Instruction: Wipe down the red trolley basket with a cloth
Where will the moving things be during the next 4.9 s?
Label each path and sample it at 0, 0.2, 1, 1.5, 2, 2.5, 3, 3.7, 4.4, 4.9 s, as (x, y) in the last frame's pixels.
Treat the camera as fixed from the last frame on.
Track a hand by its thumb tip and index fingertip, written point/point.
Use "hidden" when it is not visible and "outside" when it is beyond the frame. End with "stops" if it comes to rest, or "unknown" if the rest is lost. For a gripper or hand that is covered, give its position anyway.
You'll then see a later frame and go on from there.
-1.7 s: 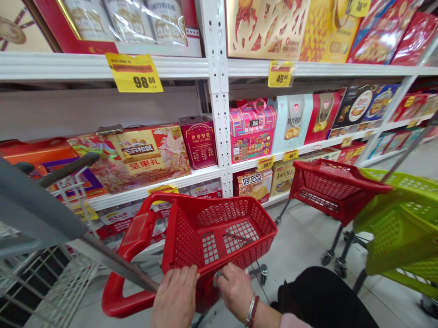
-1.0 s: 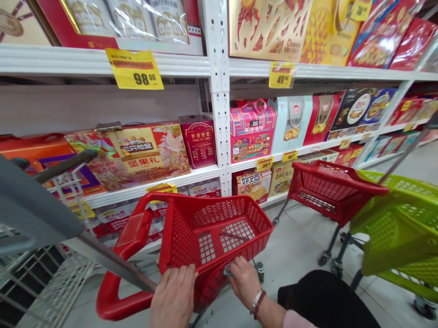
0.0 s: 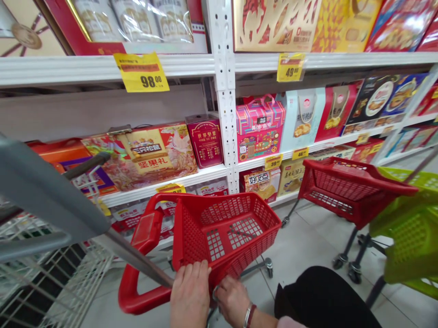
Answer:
blue-grey and white cloth: (216, 294) (214, 293) (218, 289) (235, 269) (233, 270) (226, 282) (233, 271) (232, 269) (225, 280) (219, 289)
left hand: (201, 273)/(206, 263) (201, 272)/(205, 261) (190, 280)/(202, 258) (188, 281)/(202, 259) (188, 279)/(201, 259) (192, 280)/(203, 259) (193, 278)/(204, 258) (193, 279)/(202, 260) (197, 281)/(207, 260) (198, 277)/(207, 257)
right hand: (220, 299)/(218, 298) (220, 299)/(219, 300) (222, 296)/(219, 297) (242, 272)/(236, 270) (239, 268)/(234, 266) (230, 281)/(227, 280) (240, 274)/(235, 272) (237, 276)/(232, 276) (220, 294)/(218, 298) (226, 296)/(222, 293)

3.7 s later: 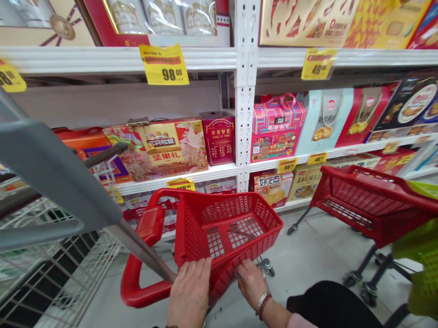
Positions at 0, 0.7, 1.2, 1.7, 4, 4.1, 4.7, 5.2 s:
blue-grey and white cloth: (237, 272) (228, 282) (222, 289) (237, 281) (211, 300) (212, 298) (206, 289) (202, 287)
right hand: (241, 279)/(236, 278) (223, 295)/(221, 300) (229, 298)/(224, 295) (246, 284)/(240, 281) (210, 313)/(212, 312) (211, 311)/(211, 308) (207, 295)/(207, 298) (206, 291)/(203, 297)

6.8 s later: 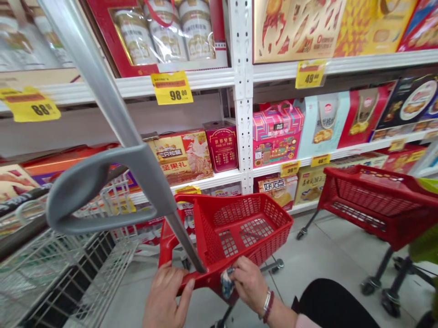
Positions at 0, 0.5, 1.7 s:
blue-grey and white cloth: (227, 282) (209, 287) (223, 292)
left hand: (191, 281)/(191, 281) (197, 286)/(196, 282) (203, 293)/(206, 287)
right hand: (236, 274)/(231, 284) (222, 285)/(213, 270) (238, 294)/(229, 299)

